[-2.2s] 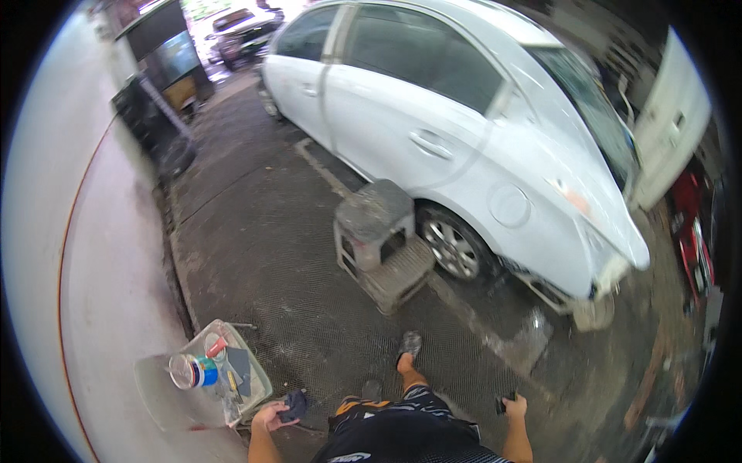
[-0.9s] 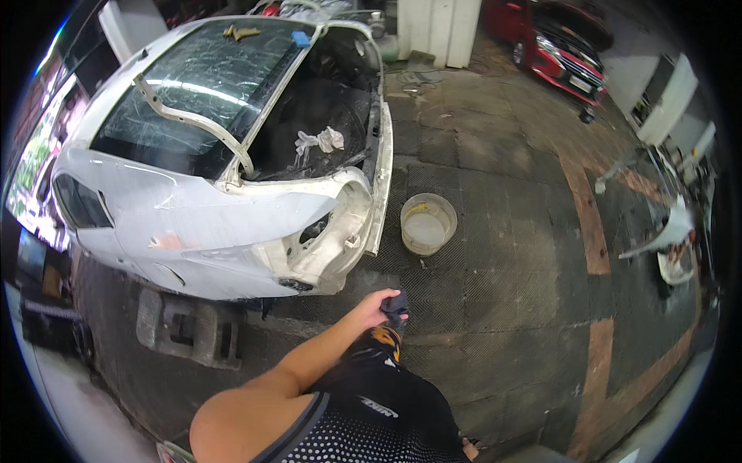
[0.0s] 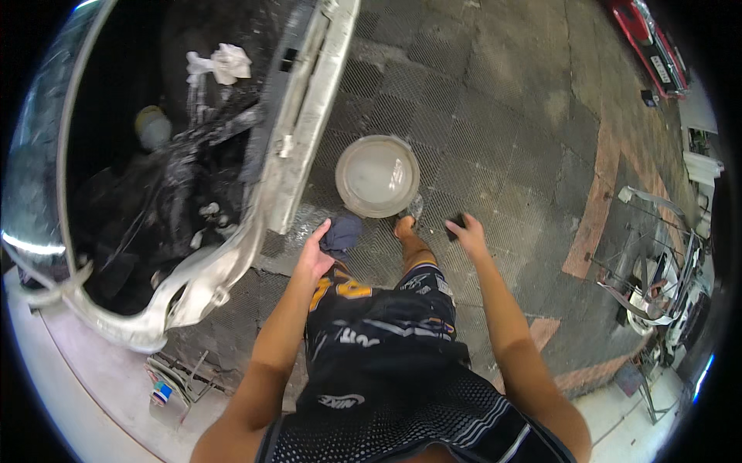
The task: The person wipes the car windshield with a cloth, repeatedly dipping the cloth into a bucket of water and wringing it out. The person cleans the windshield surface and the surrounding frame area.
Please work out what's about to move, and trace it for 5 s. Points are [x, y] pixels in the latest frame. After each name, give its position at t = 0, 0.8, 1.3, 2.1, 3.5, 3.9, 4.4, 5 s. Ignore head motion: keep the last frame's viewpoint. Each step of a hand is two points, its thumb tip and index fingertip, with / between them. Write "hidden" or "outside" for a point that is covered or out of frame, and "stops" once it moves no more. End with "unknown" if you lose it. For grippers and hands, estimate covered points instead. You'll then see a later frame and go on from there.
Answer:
dark navy cloth: [342, 234] [367, 177] [357, 207] [192, 378] [28, 183] [34, 258] [43, 282] [49, 273]
small black sanding pad: [454, 226] [384, 177] [373, 200] [187, 275] [70, 219] [57, 126] [85, 28] hidden
left hand: [328, 221]/[338, 219] [372, 178]/[365, 178] [333, 189]/[355, 181] [179, 380]/[175, 372] [30, 178]/[30, 176] [31, 245]/[32, 243] [38, 265]/[39, 265] [38, 267]/[39, 268]
right hand: [444, 223]/[451, 222] [384, 180]/[389, 175] [365, 205]/[363, 195] [180, 286]/[176, 268] [73, 212]/[62, 214] [57, 143]/[56, 128] unknown

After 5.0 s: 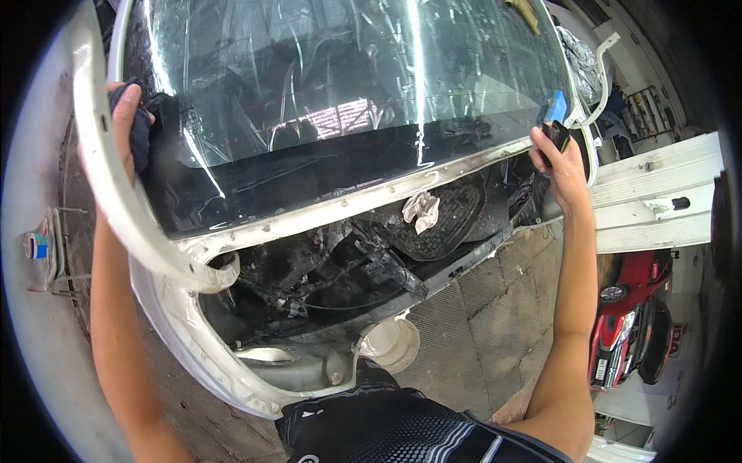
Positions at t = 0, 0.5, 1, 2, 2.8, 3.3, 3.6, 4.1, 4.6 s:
dark navy cloth: [134, 125] [117, 134] [118, 135] [130, 131] [122, 131] stops
small black sanding pad: [554, 135] [562, 130] [558, 82] [539, 48] [555, 131] [562, 139] [555, 132] [532, 139] [510, 144]
blue plastic spreader: [556, 108] [553, 109] [530, 50] [525, 33] [511, 44] stops
left hand: [137, 90]/[131, 87] [120, 104]/[117, 98] [118, 104]/[118, 98] [132, 92]/[126, 94] [121, 95]/[117, 94] stops
right hand: [536, 136]/[533, 137] [555, 122]/[557, 125] [547, 71]/[547, 72] [514, 46]/[539, 46] [558, 122]/[553, 122] [566, 119]/[556, 122] [559, 124]/[552, 117] [528, 140]/[529, 132] [517, 146]/[512, 139]

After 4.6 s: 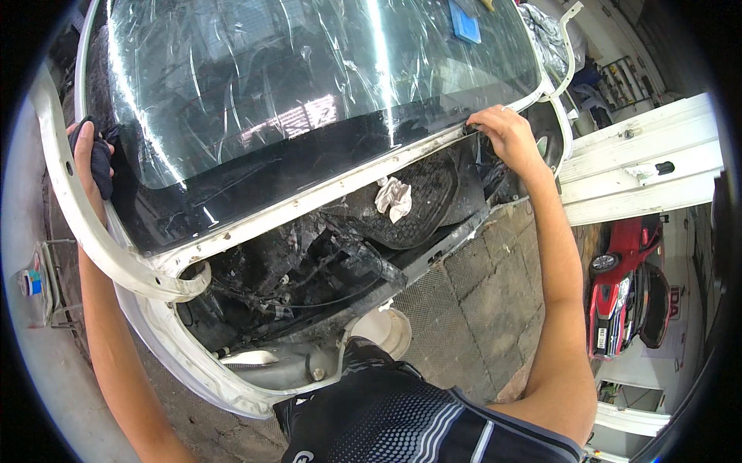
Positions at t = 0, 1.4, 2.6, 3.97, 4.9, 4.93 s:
dark navy cloth: [96, 156] [97, 155] [94, 157] [89, 163] [62, 203] [59, 207]
left hand: [91, 124]/[89, 121] [92, 125]/[93, 122] [89, 124]/[90, 122] [83, 141]/[87, 128] [52, 195]/[59, 174] [52, 195]/[59, 175]
right hand: [482, 128]/[475, 121] [487, 140]/[474, 128] [477, 132]/[464, 126] [486, 143]/[467, 133] [549, 115]/[534, 103] [548, 113]/[534, 101]

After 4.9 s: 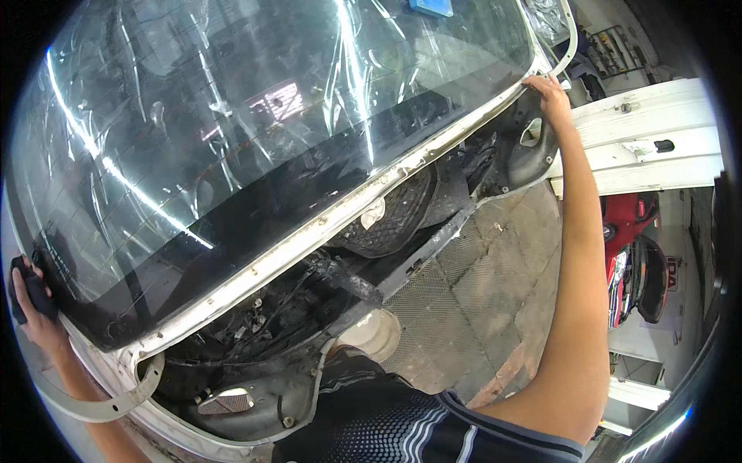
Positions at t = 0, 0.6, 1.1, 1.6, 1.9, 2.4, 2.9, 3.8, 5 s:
dark navy cloth: [32, 292] [36, 271] [40, 262] [33, 285] [30, 305] [32, 305] [35, 304] [21, 252] [31, 232]
left hand: [23, 284]/[23, 261] [23, 255]/[24, 239] [24, 240]/[29, 229] [21, 272]/[21, 255] unknown
right hand: [545, 95]/[528, 81] [316, 275]/[299, 255] [295, 265]/[276, 254] [538, 96]/[524, 82] [543, 91]/[527, 76] [530, 111]/[515, 96] [541, 96]/[527, 79] [193, 333]/[176, 321] [190, 317]/[166, 317]

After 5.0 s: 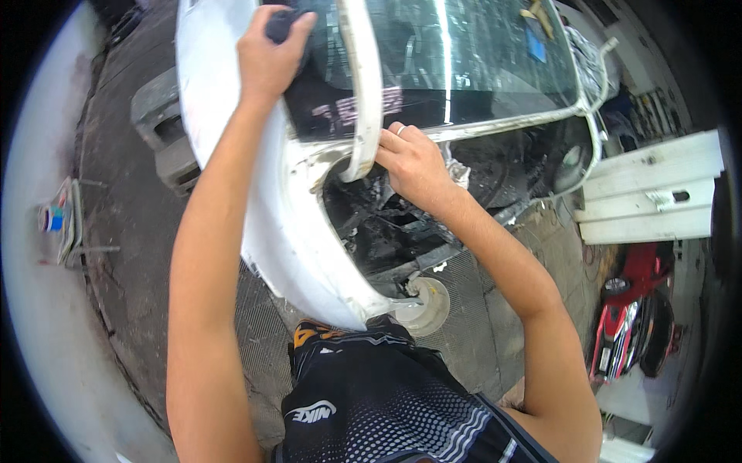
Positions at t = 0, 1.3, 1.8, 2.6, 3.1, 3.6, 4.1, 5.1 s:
dark navy cloth: [282, 25] [150, 104] [262, 54] [211, 285] [449, 317] [405, 291] [425, 316] [512, 302]
small black sanding pad: hidden hidden hidden [510, 332] [464, 326] hidden hidden hidden
left hand: [307, 16]/[289, 15] [146, 92]/[150, 72] [267, 25]/[251, 27] [199, 259]/[204, 212] [459, 316]/[449, 301] [402, 298]/[405, 288] [425, 300]/[422, 301] [521, 293]/[515, 286]
right hand: [393, 156]/[372, 149] [584, 120]/[576, 107] [469, 149]/[465, 137] [516, 332]/[515, 326] [464, 322]/[460, 319] [402, 303]/[404, 301] [423, 310]/[420, 309] [505, 299]/[501, 298]

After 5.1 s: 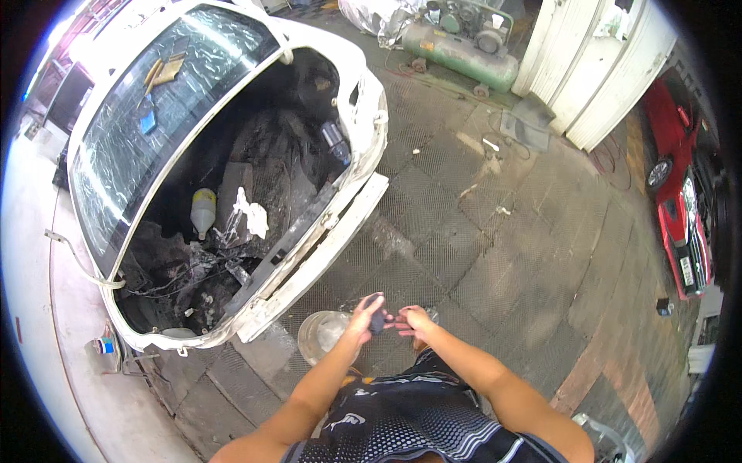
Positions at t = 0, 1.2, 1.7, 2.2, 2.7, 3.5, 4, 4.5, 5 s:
dark navy cloth: [376, 316] [270, 34] [238, 80] [131, 171] [176, 90] [139, 189] [92, 261] [222, 397] [310, 379]
small black sanding pad: hidden [515, 236] [473, 192] [482, 189] [399, 80] [150, 204] [131, 247] [120, 283] hidden
left hand: [382, 301]/[380, 293] [276, 38]/[273, 32] [242, 83]/[235, 79] [142, 166]/[133, 172] [175, 80]/[170, 86] [142, 185]/[139, 191] [93, 257]/[91, 265] [208, 396]/[215, 400] [308, 372]/[302, 379]
right hand: [397, 310]/[397, 309] [515, 221]/[512, 223] [466, 178]/[467, 178] [478, 172]/[478, 173] [386, 84]/[386, 82] [159, 213]/[150, 206] [128, 276]/[125, 273] [124, 281]/[120, 280] [163, 210]/[148, 200]

